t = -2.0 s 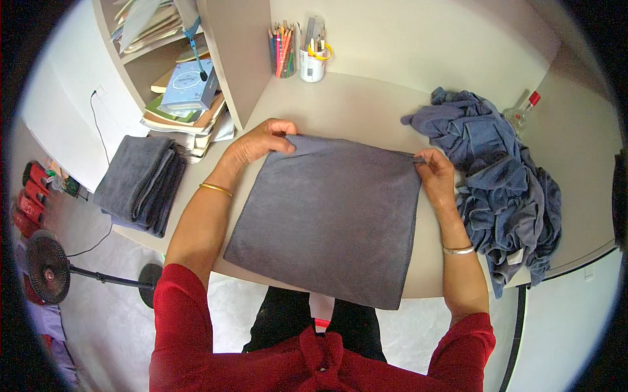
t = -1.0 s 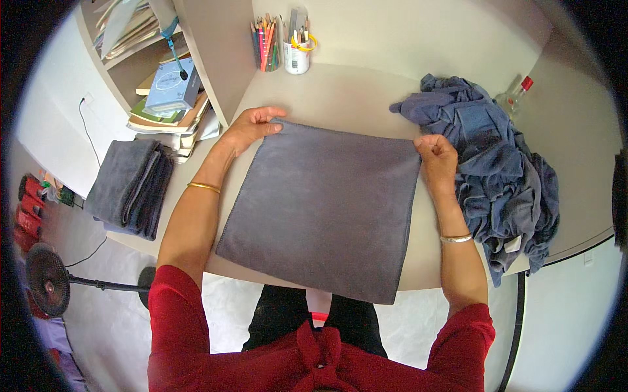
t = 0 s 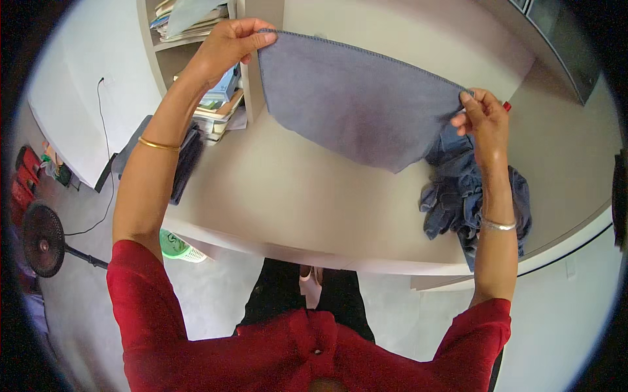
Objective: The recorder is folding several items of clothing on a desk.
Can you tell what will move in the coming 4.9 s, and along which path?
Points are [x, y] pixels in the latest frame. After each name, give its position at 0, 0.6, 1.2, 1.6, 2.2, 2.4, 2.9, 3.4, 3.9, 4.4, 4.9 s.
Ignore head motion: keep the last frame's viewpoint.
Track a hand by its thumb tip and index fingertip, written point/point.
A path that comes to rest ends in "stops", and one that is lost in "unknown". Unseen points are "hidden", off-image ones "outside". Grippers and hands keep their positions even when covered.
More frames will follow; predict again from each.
small gray square towel: [355, 100] [344, 140] [334, 167] [336, 167] [330, 188] [325, 194] [324, 194] [330, 201] [328, 216] [322, 213] [318, 202]
left hand: [276, 37]/[274, 40] [278, 48]/[279, 49] [275, 139]/[277, 137] [267, 181]/[272, 174] [255, 189]/[258, 181] [346, 180]/[344, 159] [297, 181]/[290, 147] [307, 217]/[315, 172] [335, 282]/[355, 266] [304, 224]/[299, 204] [295, 178]/[292, 163]
right hand: [463, 94]/[461, 97] [453, 91]/[453, 99] [404, 168]/[404, 168] [398, 199]/[399, 192] [389, 232]/[390, 226] [366, 193]/[369, 178] [353, 223]/[371, 180] [378, 254]/[386, 207] [390, 276]/[387, 259] [372, 212]/[372, 209] [349, 189]/[353, 173]

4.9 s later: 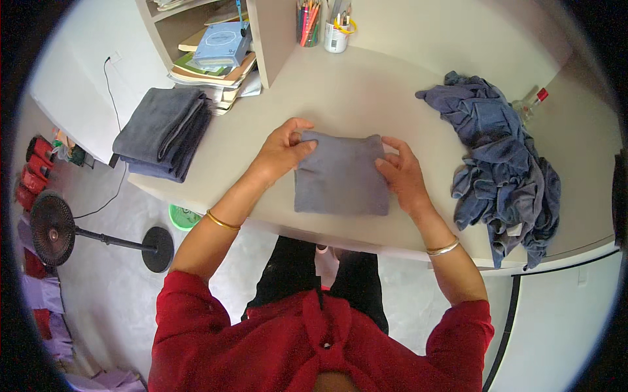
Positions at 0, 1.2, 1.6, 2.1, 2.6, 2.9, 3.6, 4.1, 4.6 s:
small gray square towel: [341, 174] [337, 180] [332, 184] [261, 163] [132, 103] [149, 113] [137, 114] [155, 108] [155, 108]
left hand: [315, 147]/[312, 130] [316, 213]/[318, 160] [324, 162]/[301, 155] [281, 124]/[272, 110] [142, 67]/[148, 57] [151, 98]/[151, 81] [143, 98]/[134, 88] [170, 105]/[160, 89] [215, 119]/[207, 68]
right hand: [377, 163]/[381, 144] [339, 233]/[354, 182] [375, 151]/[379, 145] [385, 148]/[385, 146] [385, 154]/[386, 149] [384, 154]/[384, 151] [384, 153]/[385, 151] [376, 155]/[377, 153] [371, 150]/[373, 150]

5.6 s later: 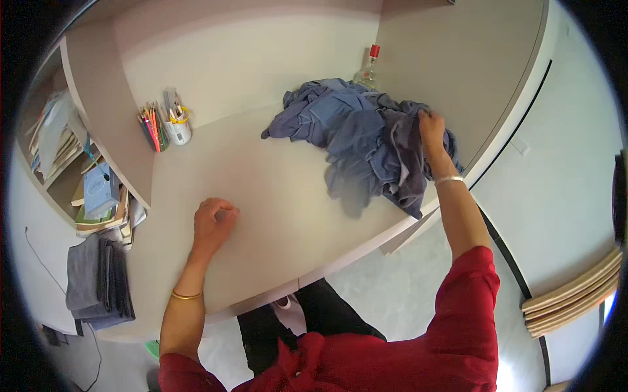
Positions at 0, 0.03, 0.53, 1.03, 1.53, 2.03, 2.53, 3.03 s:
long gray towel: [409, 152] [409, 147] [343, 159] [328, 169] [246, 169] [237, 249] [232, 254] [258, 222]
left hand: [235, 213]/[231, 210] [234, 213]/[230, 209] [248, 221]/[226, 183] [238, 215]/[240, 197] [107, 180]/[109, 164] [153, 192]/[150, 180] [175, 246]/[167, 235] [204, 240]/[218, 219]
right hand: [415, 112]/[418, 112] [418, 103]/[418, 103] [240, 188]/[232, 179] [257, 239]/[243, 221] [350, 171]/[351, 157] [318, 196]/[312, 176] [302, 202]/[290, 189] [265, 293]/[256, 274]

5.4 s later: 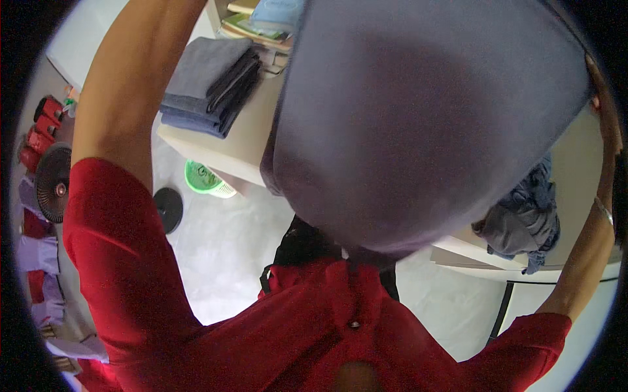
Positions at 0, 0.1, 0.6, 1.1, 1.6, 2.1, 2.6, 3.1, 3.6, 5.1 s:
long gray towel: [412, 127] [397, 127] [409, 149] [389, 149] [401, 146] [393, 154] [392, 159] [393, 160] [399, 160] [405, 159]
left hand: outside outside [381, 2]/outside outside [349, 34]/[353, 33] [290, 168]/[311, 160] [295, 193]/[305, 177] [304, 196]/[309, 185] [301, 184]/[313, 174] [304, 172]/[306, 164]

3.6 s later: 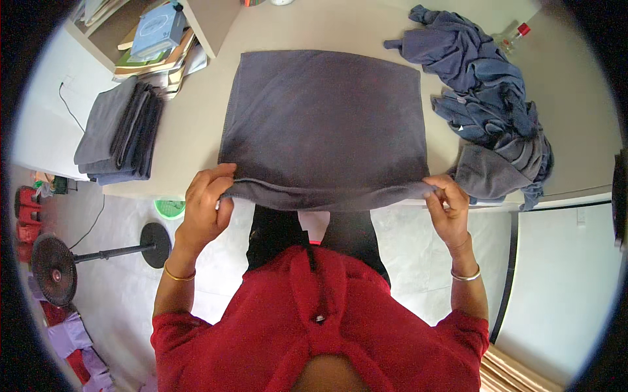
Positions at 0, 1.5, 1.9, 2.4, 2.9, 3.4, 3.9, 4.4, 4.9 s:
long gray towel: [326, 129] [332, 125] [345, 47] [316, 40] outside [314, 97] [314, 115] [322, 102] [321, 95]
left hand: [227, 194]/[231, 182] [225, 181]/[223, 172] [167, 45]/[167, 26] outside unknown
right hand: [428, 194]/[426, 185] [423, 204]/[431, 204] [523, 85]/[530, 73] [553, 28]/[546, 23] outside [427, 175]/[429, 170] [443, 145]/[446, 143] [418, 78]/[419, 81] [409, 75]/[413, 71]

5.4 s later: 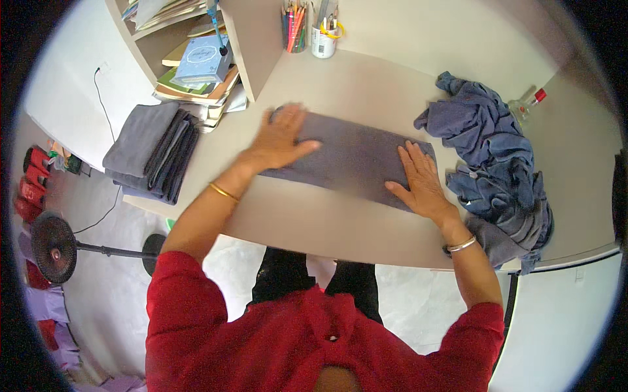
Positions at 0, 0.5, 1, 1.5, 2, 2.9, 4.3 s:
long gray towel: [348, 159] [348, 159] [349, 158] [351, 160] [348, 166] [351, 178] [353, 186]
left hand: [317, 147]/[305, 112] [271, 133]/[262, 123] [267, 159]/[260, 156] [266, 157]/[260, 152] [258, 159]/[256, 145] [299, 123]/[303, 118] [374, 273]/[390, 257]
right hand: [385, 185]/[401, 147] [388, 196]/[406, 159] [382, 211]/[376, 185] [384, 209]/[375, 185] [387, 216]/[378, 196] [394, 189]/[408, 157] [402, 226]/[418, 189]

